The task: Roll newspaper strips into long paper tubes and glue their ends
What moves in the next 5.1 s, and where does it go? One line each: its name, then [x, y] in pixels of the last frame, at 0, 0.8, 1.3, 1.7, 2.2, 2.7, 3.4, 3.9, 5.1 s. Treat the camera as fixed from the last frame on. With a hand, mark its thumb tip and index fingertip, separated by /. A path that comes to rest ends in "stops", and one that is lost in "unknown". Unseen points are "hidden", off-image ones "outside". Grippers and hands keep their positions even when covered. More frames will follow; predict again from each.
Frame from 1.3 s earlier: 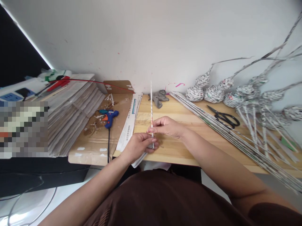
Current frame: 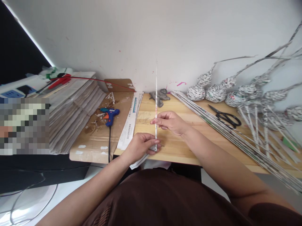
rolled newspaper tube: [156, 105] [153, 100] [149, 99] [152, 97] [152, 96] [151, 93] [154, 88] [153, 87] [158, 84]
right hand: [154, 120]/[153, 122] [152, 124]/[154, 125] [152, 128]/[151, 129] [151, 129]/[157, 128] [152, 131]/[155, 131] [153, 131]/[155, 131] [153, 131]/[156, 130] [153, 130]/[153, 131] [154, 133]/[154, 132]

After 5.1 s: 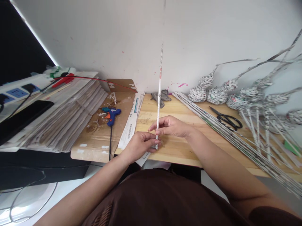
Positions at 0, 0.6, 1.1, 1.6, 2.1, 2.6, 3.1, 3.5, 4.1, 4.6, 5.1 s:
rolled newspaper tube: [160, 85] [161, 82] [167, 80] [177, 73] [186, 67] [202, 76] [214, 108] [198, 117] [196, 133] [184, 132] [161, 158]
left hand: [161, 141]/[162, 142] [161, 142]/[162, 143] [158, 144]/[159, 143] [154, 142]/[157, 143] [154, 141]/[156, 142] [150, 136]/[152, 134] [144, 129]/[142, 127] [141, 131]/[140, 129] [128, 127]/[128, 114] [125, 120]/[128, 119] [114, 118]/[115, 117]
right hand: [156, 134]/[155, 133] [156, 133]/[155, 131] [155, 136]/[157, 133] [154, 134]/[153, 131] [153, 135]/[152, 132] [151, 129]/[156, 130] [150, 125]/[153, 126] [143, 148]/[145, 152] [139, 128]/[138, 130] [128, 122]/[127, 124] [129, 130]/[131, 140]

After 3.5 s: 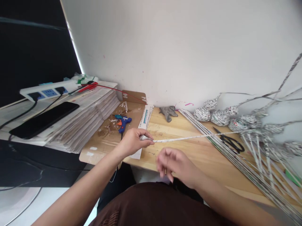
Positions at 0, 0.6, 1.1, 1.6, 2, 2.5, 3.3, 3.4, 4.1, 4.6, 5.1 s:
rolled newspaper tube: [208, 136] [207, 150] [196, 147] [173, 170] [170, 172] [172, 175] [170, 179] [170, 176] [166, 174] stops
left hand: [154, 142]/[152, 140] [145, 136]/[144, 125] [141, 130]/[143, 129] [131, 127]/[132, 125] [132, 129]/[133, 128] [132, 126]/[135, 126] [127, 121]/[135, 126] [127, 119]/[134, 124] [129, 118]/[136, 122] [117, 113]/[124, 116] [115, 114]/[123, 119]
right hand: [159, 158]/[159, 162] [153, 139]/[151, 141] [144, 132]/[142, 134] [145, 140]/[144, 148] [146, 144]/[144, 154] [150, 148]/[147, 160] [149, 147]/[148, 159] [150, 145]/[149, 160] [138, 137]/[138, 148] [148, 153]/[149, 160] [153, 153]/[151, 165]

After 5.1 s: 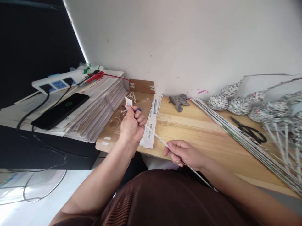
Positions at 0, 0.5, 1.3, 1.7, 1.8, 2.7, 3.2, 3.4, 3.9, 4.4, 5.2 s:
rolled newspaper tube: [184, 163] [183, 163] [179, 165] [180, 163] [180, 161] [179, 165] [179, 164] [178, 165] [180, 164] [181, 162] [177, 161]
left hand: [127, 104]/[136, 109] [126, 105]/[135, 111] [126, 107]/[134, 114] [127, 107]/[135, 115] [128, 108]/[135, 115] [131, 112]/[139, 118] [129, 113]/[136, 118] [128, 111]/[135, 116] [127, 109]/[134, 115] [127, 109]/[134, 116] [124, 109]/[132, 115]
right hand: [168, 144]/[166, 155] [164, 145]/[163, 155] [161, 144]/[160, 152] [161, 143]/[162, 153] [161, 143]/[161, 153] [147, 133]/[151, 140] [149, 137]/[152, 143] [157, 141]/[157, 152] [161, 144]/[160, 152] [162, 143]/[162, 155] [157, 144]/[157, 149]

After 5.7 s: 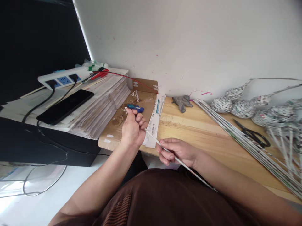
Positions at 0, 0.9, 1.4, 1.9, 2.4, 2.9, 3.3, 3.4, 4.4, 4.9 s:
right hand: [159, 141]/[157, 153] [158, 140]/[158, 148] [156, 138]/[157, 147] [157, 137]/[158, 149] [156, 138]/[157, 146] [155, 133]/[154, 142] [155, 131]/[153, 142] [153, 132]/[153, 141] [154, 137]/[156, 145] [156, 134]/[155, 143]

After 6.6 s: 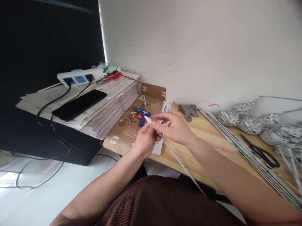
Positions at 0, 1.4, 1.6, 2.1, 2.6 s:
rolled newspaper tube: [183, 166] [158, 162] [156, 160] [155, 154] [157, 155]
blue hot glue gun: [143, 116] [141, 114] [144, 109] [156, 112] [157, 123]
left hand: [156, 121]/[159, 125] [133, 129]/[135, 130] [131, 128]/[133, 128] [129, 121]/[131, 121] [135, 123]/[136, 121]
right hand: [154, 123]/[154, 119] [138, 119]/[145, 122] [141, 117]/[143, 118] [156, 119]/[151, 122] [155, 132]/[153, 132]

